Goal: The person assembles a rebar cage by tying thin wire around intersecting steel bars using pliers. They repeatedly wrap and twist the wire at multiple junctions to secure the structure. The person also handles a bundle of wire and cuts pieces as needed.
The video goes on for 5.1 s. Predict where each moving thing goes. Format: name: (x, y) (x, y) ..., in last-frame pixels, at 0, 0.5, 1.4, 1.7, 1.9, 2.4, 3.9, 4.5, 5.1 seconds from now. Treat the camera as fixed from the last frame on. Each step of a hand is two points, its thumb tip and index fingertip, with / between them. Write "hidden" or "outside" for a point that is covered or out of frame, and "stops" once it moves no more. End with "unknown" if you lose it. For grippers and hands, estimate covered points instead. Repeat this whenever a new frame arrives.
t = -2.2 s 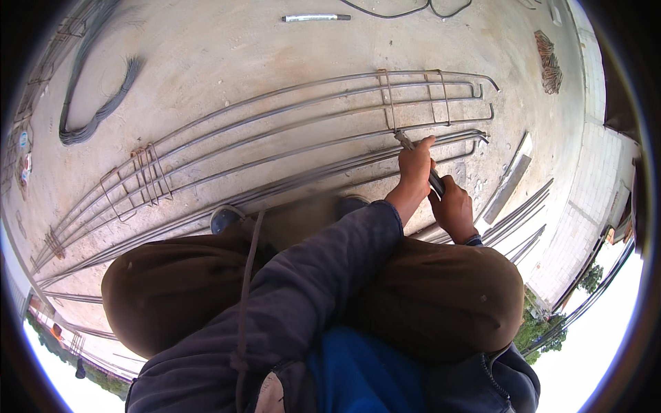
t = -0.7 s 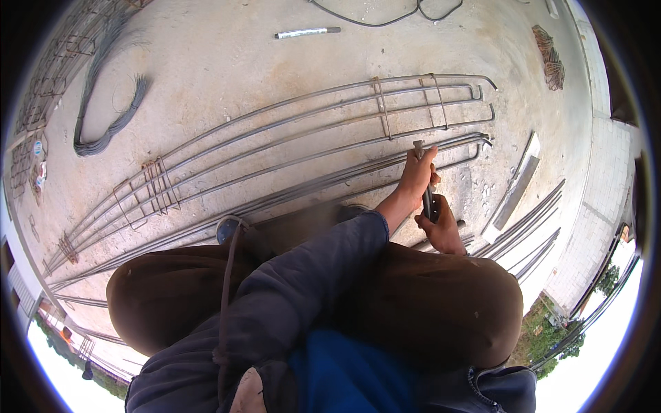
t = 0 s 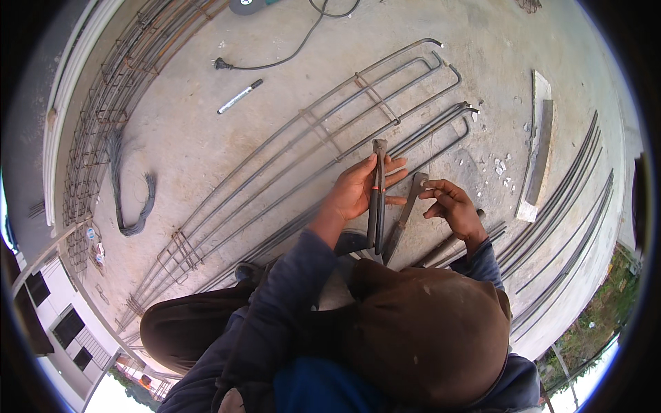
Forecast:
piece of thin tie wire: (378, 157) (402, 132) (333, 166) (311, 121) (358, 107) (335, 93) (330, 140) (342, 128) (357, 65)
left hand: (372, 153)/(391, 158) (408, 144)/(393, 130) (304, 166)/(298, 165) (300, 117)/(300, 115) (302, 97)/(301, 96) (324, 96)/(323, 97) (306, 105)/(304, 120) stops
right hand: (438, 193)/(425, 184) (426, 193)/(412, 182) (409, 167)/(399, 144) (429, 131)/(431, 136) (452, 143)/(466, 147) (444, 109)/(435, 60) (344, 164)/(350, 161) (366, 144)/(367, 140) (365, 65)/(369, 66)

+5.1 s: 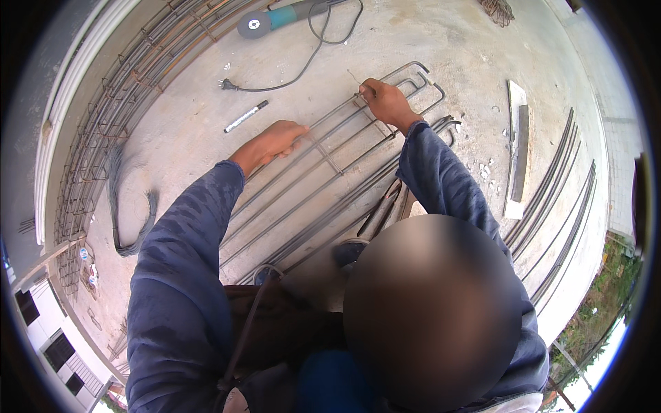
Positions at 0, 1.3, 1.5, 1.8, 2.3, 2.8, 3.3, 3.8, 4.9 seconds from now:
piece of thin tie wire: (355, 87) (362, 81) (361, 73) (384, 71) (311, 114) (314, 128) (327, 127) (307, 132) (309, 124)
right hand: (362, 87)/(365, 88) (366, 86)/(368, 87) (364, 88)/(370, 82) (385, 80)/(390, 86) (326, 122)/(323, 115) (326, 124)/(328, 120) (345, 127)/(349, 124) (321, 140)/(322, 136) (309, 125)/(313, 114)

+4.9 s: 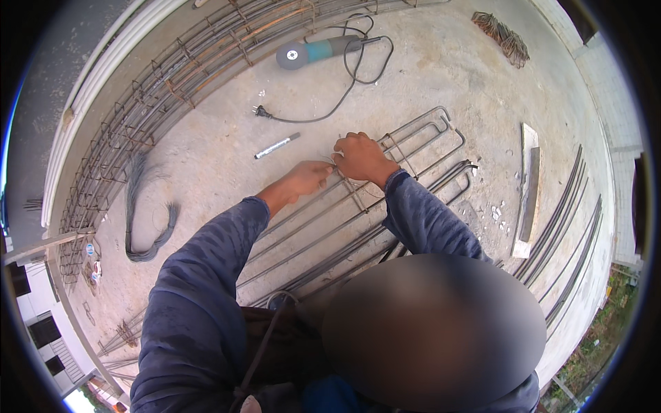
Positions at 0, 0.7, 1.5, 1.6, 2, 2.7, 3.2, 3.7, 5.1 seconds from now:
left hand: (330, 170)/(330, 173) (326, 170)/(328, 176) (337, 162)/(333, 179) (337, 161)/(334, 179) (335, 163)/(331, 179) (340, 162)/(336, 179) (341, 164)/(337, 178) (341, 166)/(341, 166) (348, 164)/(342, 171)
right hand: (336, 162)/(341, 152) (327, 159)/(338, 163) (351, 174)/(353, 172) (351, 175)/(353, 173) (344, 172)/(344, 178) (346, 169)/(339, 169) (343, 157)/(350, 156) (340, 161)/(345, 161) (344, 149)/(350, 145)

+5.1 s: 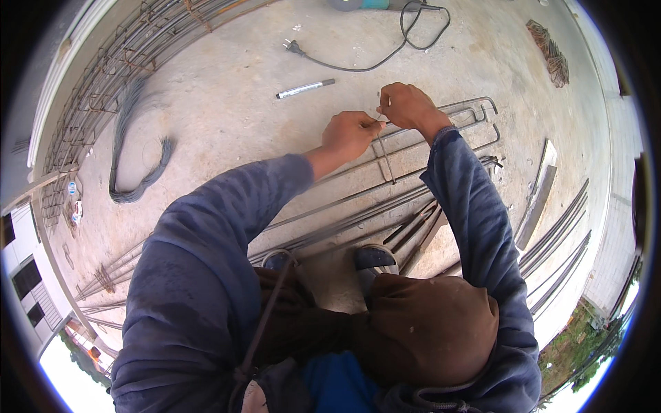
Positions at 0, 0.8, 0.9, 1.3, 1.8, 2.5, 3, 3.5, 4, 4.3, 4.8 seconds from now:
steel pincer pliers: (411, 225) (411, 225) (411, 225) (411, 225) (411, 225) (425, 219) (432, 138) (403, 100) (392, 101) (406, 101) (396, 95)
piece of thin tie wire: (380, 117) (366, 113) (379, 117) (365, 120) (385, 104) (346, 67) (347, 62) (365, 64) (388, 74) (397, 93) hidden
left hand: (384, 127)/(372, 131) (359, 107)/(371, 120) (362, 115)/(372, 121) (365, 133)/(368, 125) (388, 110)/(370, 111) (352, 73)/(363, 83) (357, 69)/(373, 80) (369, 69)/(383, 83) (385, 82)/(385, 82) (434, 110)/(415, 99) (403, 118)/(387, 91)
right hand: (381, 109)/(387, 106) (377, 113)/(374, 111) (390, 113)/(387, 111) (370, 122)/(371, 119) (433, 121)/(425, 108) (413, 225)/(421, 218) (451, 143)/(453, 141) (422, 103)/(425, 96) (415, 93)/(418, 90) (434, 108)/(418, 96) (415, 67)/(403, 64)

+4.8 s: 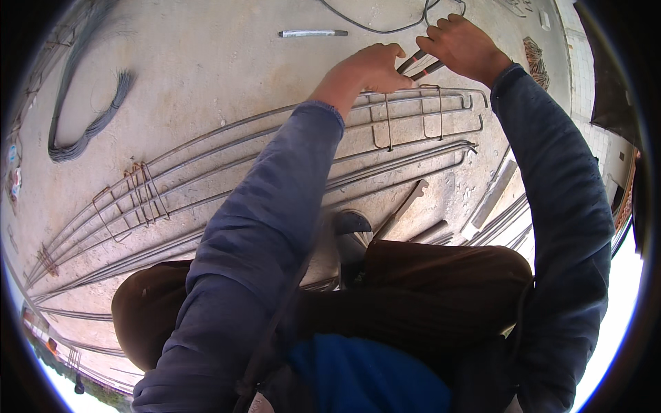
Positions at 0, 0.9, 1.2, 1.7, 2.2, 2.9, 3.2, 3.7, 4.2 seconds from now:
steel pincer pliers: (418, 67) (406, 56) (424, 72) (425, 74) (437, 80) (393, 43) (388, 41) (412, 44) (435, 59)
left hand: (412, 89)/(395, 59) (348, 94)/(335, 97) (351, 96)/(338, 100) (351, 95)/(337, 98) (419, 99)/(419, 63) (420, 51)/(403, 55) (411, 51)/(396, 57) (442, 64)/(423, 67) (450, 77)/(434, 69)
right hand: (438, 46)/(428, 40) (423, 33)/(429, 34) (444, 70)/(447, 62) (447, 77)/(453, 69) (464, 108)/(469, 93) (387, 26)/(392, 27) (394, 31)/(397, 28) (422, 33)/(415, 28) (459, 59)/(446, 48)

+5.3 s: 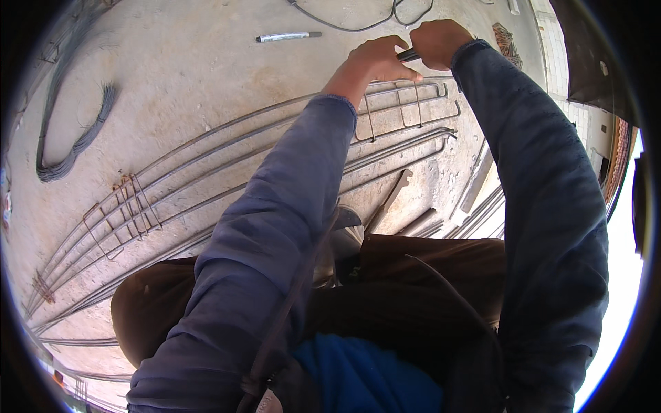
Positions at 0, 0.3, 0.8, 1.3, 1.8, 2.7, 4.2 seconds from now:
steel pincer pliers: (408, 55) (421, 71) (386, 95) (398, 164) (395, 167) (433, 175) (433, 175)
piece of thin tie wire: hidden hidden (332, 24) (400, 140) (394, 151) (425, 161) (395, 82)
left hand: (422, 84)/(401, 49) (353, 2)/outside (344, 22)/(334, 22) (405, 141)/(400, 139) (397, 147)/(393, 151) (421, 158)/(416, 164) (394, 86)/(395, 85)
right hand: (427, 54)/(429, 46) (440, 102)/(443, 83) (405, 118)/(406, 98) (387, 194)/(383, 178) (388, 194)/(377, 179) (435, 164)/(430, 160) (399, 70)/(399, 69)

